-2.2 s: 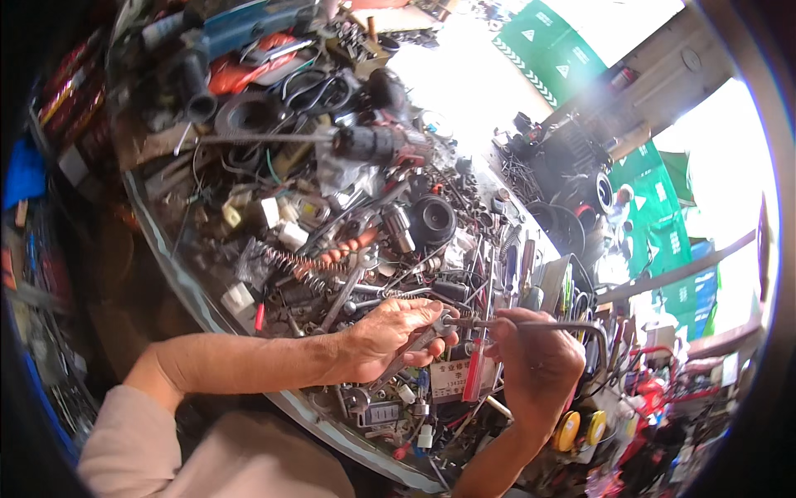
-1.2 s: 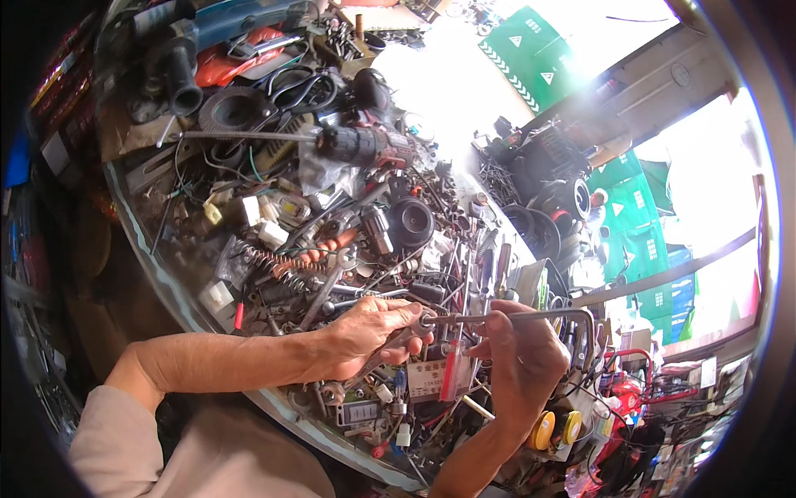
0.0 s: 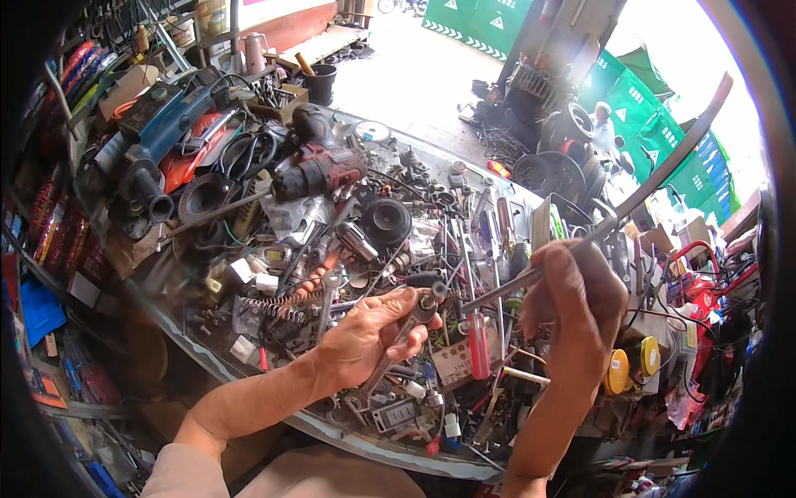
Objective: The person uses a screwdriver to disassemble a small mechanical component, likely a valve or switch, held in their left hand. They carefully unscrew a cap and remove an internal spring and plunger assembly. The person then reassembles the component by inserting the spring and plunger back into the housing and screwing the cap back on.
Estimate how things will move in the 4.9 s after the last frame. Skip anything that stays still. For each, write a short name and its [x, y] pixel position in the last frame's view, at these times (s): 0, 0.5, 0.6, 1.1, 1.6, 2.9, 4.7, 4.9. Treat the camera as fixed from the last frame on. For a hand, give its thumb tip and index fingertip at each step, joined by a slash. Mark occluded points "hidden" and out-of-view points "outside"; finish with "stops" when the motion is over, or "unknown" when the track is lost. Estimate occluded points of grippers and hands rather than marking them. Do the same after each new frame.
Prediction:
large L-shaped hex key: [537, 274] [603, 303] [601, 308] [608, 274] [482, 293] [667, 333] [606, 286] [555, 258]
steel combination wrench: [392, 349] [392, 349] [391, 349] [391, 349] hidden [438, 267] [451, 326] [415, 334]
long socket-head bolt: [434, 295] [448, 320] [452, 322] [438, 305] [414, 287] [518, 227] [489, 285] [472, 292]
left hand: [407, 288]/[436, 298] [413, 312]/[425, 286] [414, 313]/[427, 289] [403, 293]/[431, 295] [380, 286]/[390, 261] [474, 186]/[502, 209] [470, 270]/[489, 281] [437, 281]/[453, 293]
right hand: [564, 243]/[540, 258] [614, 292]/[597, 286] [610, 294]/[594, 290] [570, 297]/[564, 313] [447, 302]/[456, 299] [701, 360]/[680, 304] [608, 283]/[627, 273] [559, 261]/[557, 240]

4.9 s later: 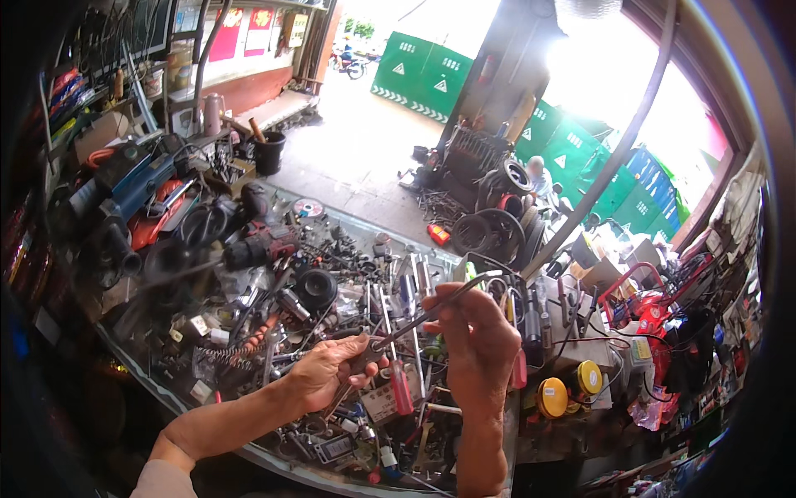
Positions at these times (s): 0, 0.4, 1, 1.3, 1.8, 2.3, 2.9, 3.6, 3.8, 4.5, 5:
large L-shaped hex key: [442, 305] [412, 313] [397, 318] [398, 324] [403, 312] [406, 308] [404, 314] [411, 310] [403, 315] [379, 342] [390, 316]
long socket-head bolt: [390, 340] [372, 352] [372, 351] [373, 350] [373, 350] [372, 349] [372, 350] [373, 349] hidden hidden hidden
right hand: [445, 307]/[443, 291] [409, 315]/[423, 305] [398, 318]/[400, 307] [402, 318]/[407, 303] [393, 318]/[399, 300] [392, 320]/[397, 292] [395, 320]/[400, 295] [394, 319]/[403, 295] [392, 326]/[397, 305] [372, 335]/[381, 326] [383, 331]/[383, 318]

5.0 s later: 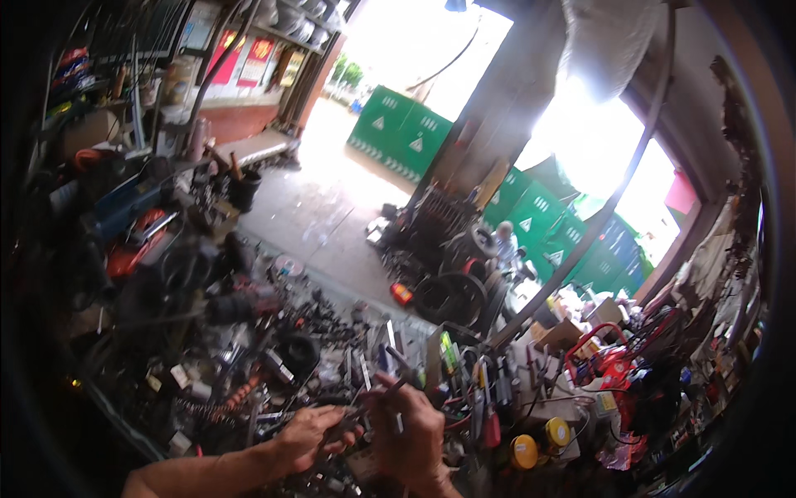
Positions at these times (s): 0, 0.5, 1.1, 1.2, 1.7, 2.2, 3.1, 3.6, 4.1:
large L-shaped hex key: [388, 391] [386, 405] [398, 396] [402, 393] [403, 396] [396, 402] [407, 403] [399, 408] [389, 413]
right hand: [381, 404]/[382, 393] [379, 407]/[385, 404] [389, 409]/[392, 398] [389, 408]/[392, 398] [387, 406]/[392, 392] [382, 413]/[386, 394] [391, 414]/[395, 393] [384, 417]/[388, 400] [376, 420]/[381, 405]

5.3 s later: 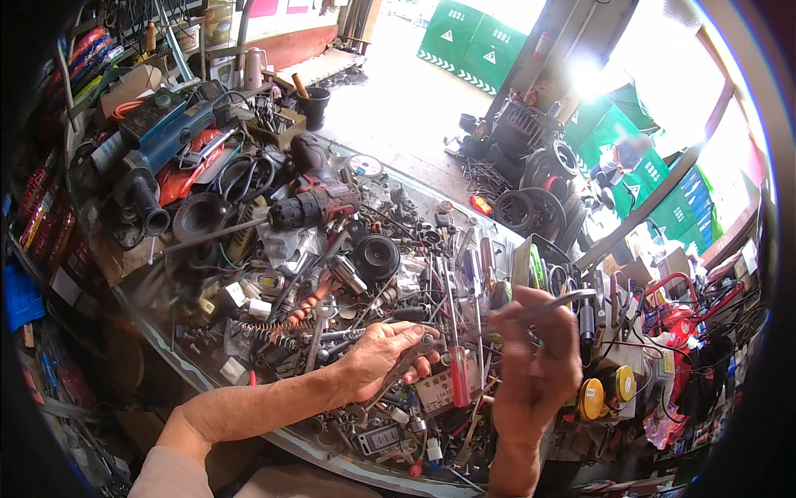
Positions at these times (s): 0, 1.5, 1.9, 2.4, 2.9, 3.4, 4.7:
steel combination wrench: [398, 371] [397, 371] [399, 386] [417, 385] [420, 387] hidden [366, 393]
long socket-head bolt: [429, 340] [425, 363] [429, 368] [436, 378] [499, 384] [457, 396] [455, 394]
small silver hex nut: hidden hidden [434, 350] [443, 361] [445, 361] [448, 381] [443, 378]
left hand: [419, 326]/[437, 336] [420, 330]/[439, 336] [423, 340]/[444, 344] [438, 358]/[452, 353] [441, 360]/[454, 350] [446, 378]/[458, 366] [408, 318]/[412, 304]
right hand: [516, 329]/[527, 297] [486, 355]/[506, 337] [423, 397]/[436, 375] [427, 399]/[443, 380] [484, 393]/[481, 384] [436, 398]/[458, 377] [437, 395]/[452, 371]

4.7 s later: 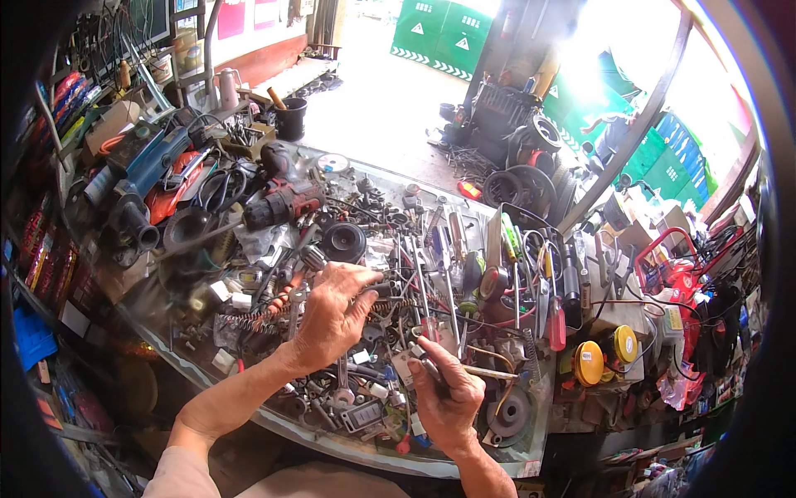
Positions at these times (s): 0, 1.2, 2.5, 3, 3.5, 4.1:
long socket-head bolt: [429, 364] [417, 360] hidden [388, 360] [393, 360] [406, 361]
small silver hex nut: [415, 349] [398, 345] hidden [364, 349] [371, 348] [363, 335]
left hand: [375, 294]/[377, 280] [388, 338]/[402, 333] [375, 382]/[386, 366] [368, 360]/[380, 339] [364, 342]/[376, 340] [354, 326]/[367, 335]
right hand: [412, 366]/[423, 340] [414, 368]/[420, 349] [391, 376]/[393, 377] [403, 372]/[410, 362] [404, 372]/[414, 362] [417, 372]/[427, 363]

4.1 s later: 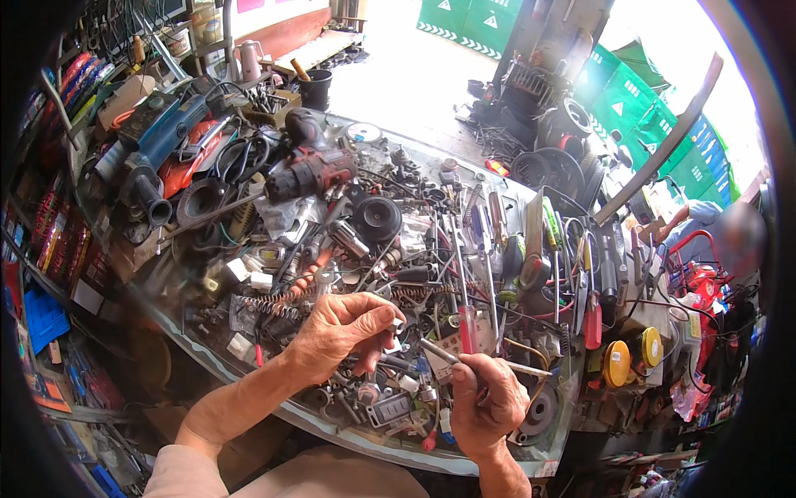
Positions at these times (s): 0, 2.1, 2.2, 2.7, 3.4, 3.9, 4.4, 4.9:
long socket-head bolt: [443, 355] [427, 359] stops
small silver hex nut: [397, 324] [405, 343] [405, 346] [403, 342] [403, 346] [408, 350] [404, 338] [409, 349]
left hand: [388, 314]/[400, 323] [400, 335]/[411, 336] [397, 335]/[407, 339] [396, 328]/[408, 335] [397, 338]/[407, 339] [399, 353]/[411, 336] [393, 339]/[404, 328] [397, 343]/[407, 336]
right hand: [453, 367]/[465, 359] [441, 370]/[450, 366] [440, 371]/[449, 367] [442, 371]/[454, 365] [439, 371]/[448, 367] [437, 372]/[453, 375] [433, 373]/[449, 357] [438, 370]/[450, 359]

